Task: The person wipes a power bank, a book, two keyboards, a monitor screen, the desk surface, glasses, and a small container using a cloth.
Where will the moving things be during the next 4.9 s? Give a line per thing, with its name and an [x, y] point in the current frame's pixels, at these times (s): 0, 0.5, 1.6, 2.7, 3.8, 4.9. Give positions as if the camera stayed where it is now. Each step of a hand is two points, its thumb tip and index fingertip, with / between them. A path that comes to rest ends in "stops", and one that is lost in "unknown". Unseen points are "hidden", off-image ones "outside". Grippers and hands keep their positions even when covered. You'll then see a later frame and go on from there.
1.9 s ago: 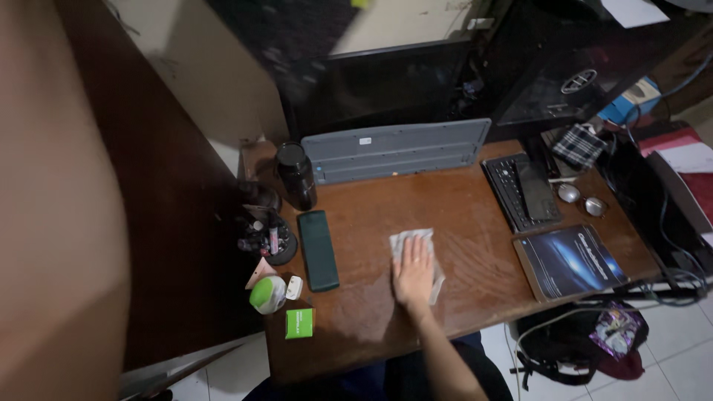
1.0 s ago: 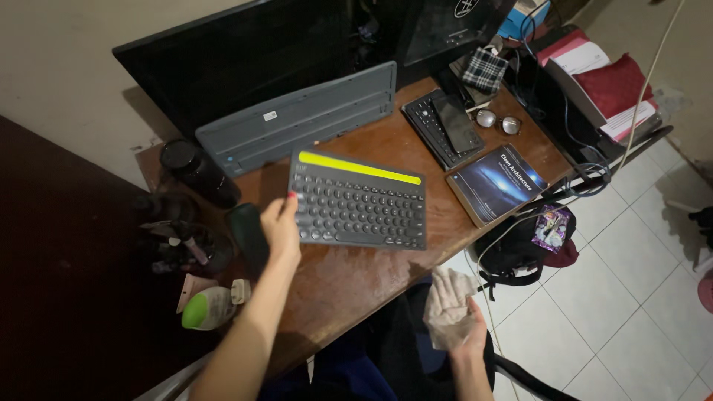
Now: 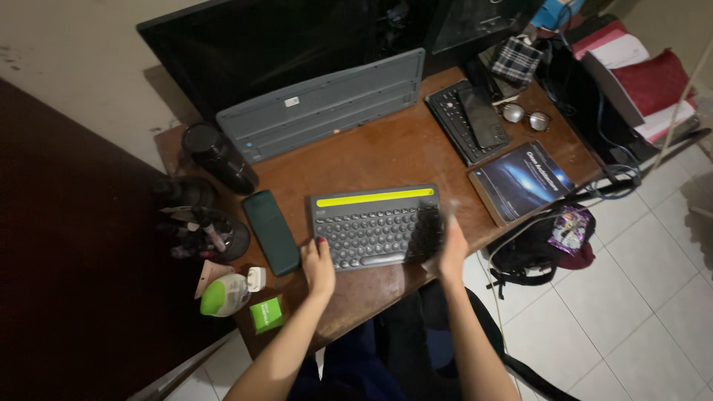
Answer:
white wiping cloth: [442, 236] [346, 220] [341, 229] hidden [435, 238] [393, 202]
left hand: [321, 240]/[323, 240] [321, 244]/[318, 236] [312, 235]/[319, 242] [331, 256]/[307, 242] [348, 257]/[335, 226] [340, 273]/[332, 245]
right hand: [454, 222]/[447, 207] [320, 230]/[333, 200] [329, 258]/[326, 227] [342, 302]/[331, 283] [435, 248]/[439, 230] [400, 194]/[398, 188]

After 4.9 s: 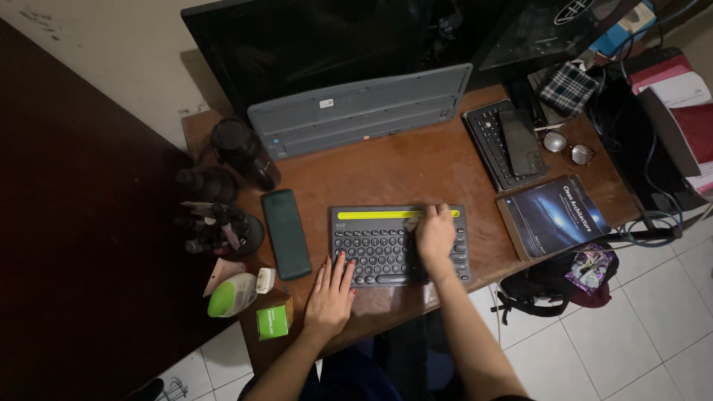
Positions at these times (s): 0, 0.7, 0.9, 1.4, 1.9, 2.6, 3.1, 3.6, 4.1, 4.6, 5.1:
white wiping cloth: [417, 223] [392, 210] [452, 209] [350, 211] [472, 241] [486, 255] [490, 304] [471, 257] [430, 245] [384, 232] [381, 236]
compact keyboard with yellow stripe: [399, 245] [398, 245] [399, 245] [396, 243] [397, 246] [399, 247] [397, 250] [404, 247] [398, 224] outside outside
left hand: [354, 291]/[349, 261] [354, 291]/[349, 261] [354, 291]/[349, 261] [352, 290]/[347, 261] [354, 292]/[348, 262] [352, 293]/[348, 263] [356, 285]/[336, 252] [344, 239]/[348, 242] [318, 228]/[331, 230] outside outside
right hand: [426, 216]/[424, 210] [400, 224]/[391, 216] [456, 219]/[444, 209] [360, 215]/[357, 208] [476, 254]/[467, 227] [484, 273]/[488, 256] [496, 306]/[488, 303] [474, 256]/[472, 258] [463, 248]/[451, 237] [390, 243]/[397, 242] [384, 245]/[392, 246]

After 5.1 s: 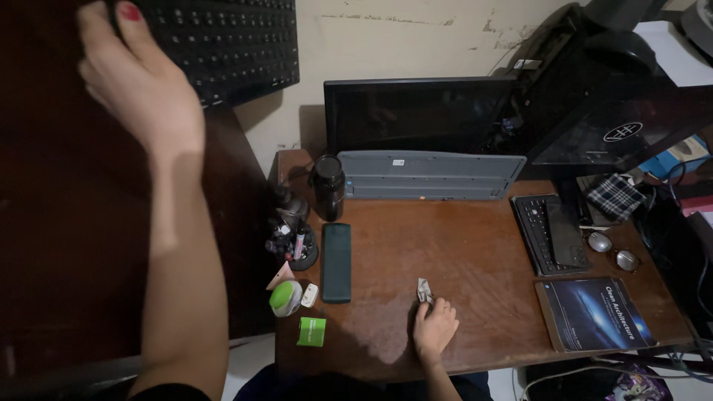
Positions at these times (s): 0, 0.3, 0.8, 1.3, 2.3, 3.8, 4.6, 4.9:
compact keyboard with yellow stripe: [212, 33] [220, 48] [264, 95] [280, 106] [283, 109] [280, 100] [281, 112] [281, 112]
black flask bottle: [329, 187] [329, 187] [329, 187] [329, 187] [329, 187] [329, 187] [330, 192] [322, 201]
left hand: [122, 16]/[137, 18] [137, 9]/[142, 3] [231, 49]/[218, 58] [273, 58]/[266, 67] [280, 61]/[281, 58] [279, 45]/[277, 47] [336, 188]/[335, 166] [329, 201]/[330, 180]

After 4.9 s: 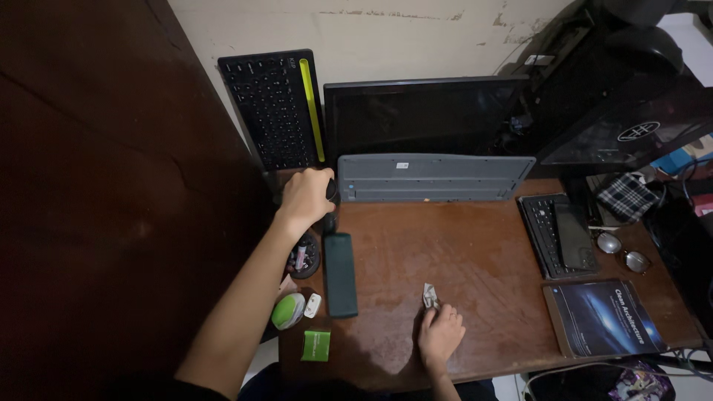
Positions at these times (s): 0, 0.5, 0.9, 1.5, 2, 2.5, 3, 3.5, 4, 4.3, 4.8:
white wiping cloth: [430, 297] [452, 270] [474, 187] [500, 198] [491, 221] [482, 242] [474, 263] [513, 241] [437, 213] [383, 218] [444, 197]
full-size black keyboard with grey underside: [433, 178] [433, 178] [435, 180] [438, 188] [441, 224] [441, 228] [438, 229] [437, 222] stops
left hand: [330, 206]/[331, 185] [353, 210]/[349, 161] [394, 184]/[397, 156] [393, 199]/[397, 170] [388, 260]/[390, 230] [380, 272]/[381, 234] [375, 268]/[387, 226] [405, 296]/[416, 270] [416, 304]/[414, 274] [415, 306]/[412, 277] [415, 300]/[413, 273]
right hand: [433, 308]/[439, 310] [462, 276]/[468, 275] [492, 169]/[485, 176] [478, 164]/[478, 179] [484, 233]/[486, 224] [484, 244]/[489, 232] [483, 252]/[478, 253] [513, 256]/[516, 244] [420, 234]/[438, 213] [365, 249]/[375, 217] [425, 219]/[441, 201]

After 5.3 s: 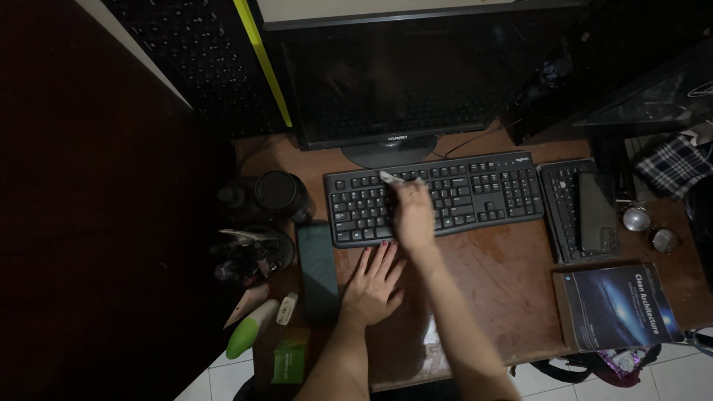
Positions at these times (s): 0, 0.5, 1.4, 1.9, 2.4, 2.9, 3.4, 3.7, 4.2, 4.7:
white wiping cloth: [398, 180] [390, 174] [447, 165] [532, 157] [482, 184] [513, 202] [533, 160] [549, 205] [386, 201] [345, 181]
right hand: [404, 200]/[398, 179] [389, 190]/[381, 177] [444, 185]/[427, 163] [527, 177]/[527, 153] [472, 214]/[467, 192] [503, 221]/[506, 197] [505, 171]/[523, 153] [509, 208]/[534, 195] [387, 237]/[376, 211] [357, 215]/[334, 188]

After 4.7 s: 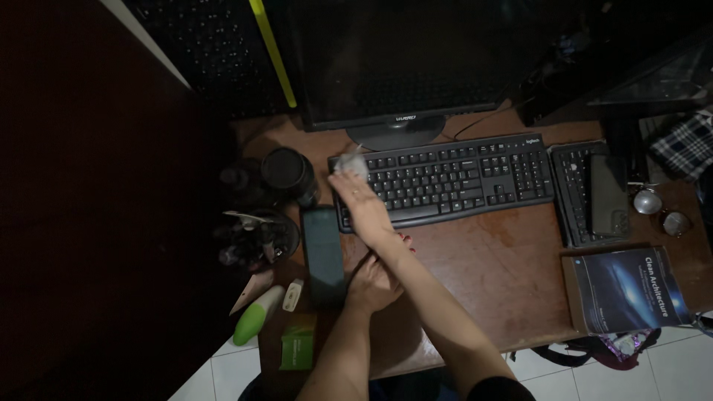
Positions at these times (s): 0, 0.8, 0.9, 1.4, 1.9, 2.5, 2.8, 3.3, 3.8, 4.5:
white wiping cloth: [351, 168] [494, 220] [510, 226] [525, 39] outside [321, 102] [309, 11] [339, 121] [480, 100] outside
right hand: [362, 203]/[340, 176] [470, 241]/[474, 224] [490, 235]/[492, 222] [503, 46]/[527, 32] [331, 24]/outside [329, 130]/[308, 109] [310, 54]/[285, 26] [337, 143]/[322, 129] [458, 118]/[456, 105] outside

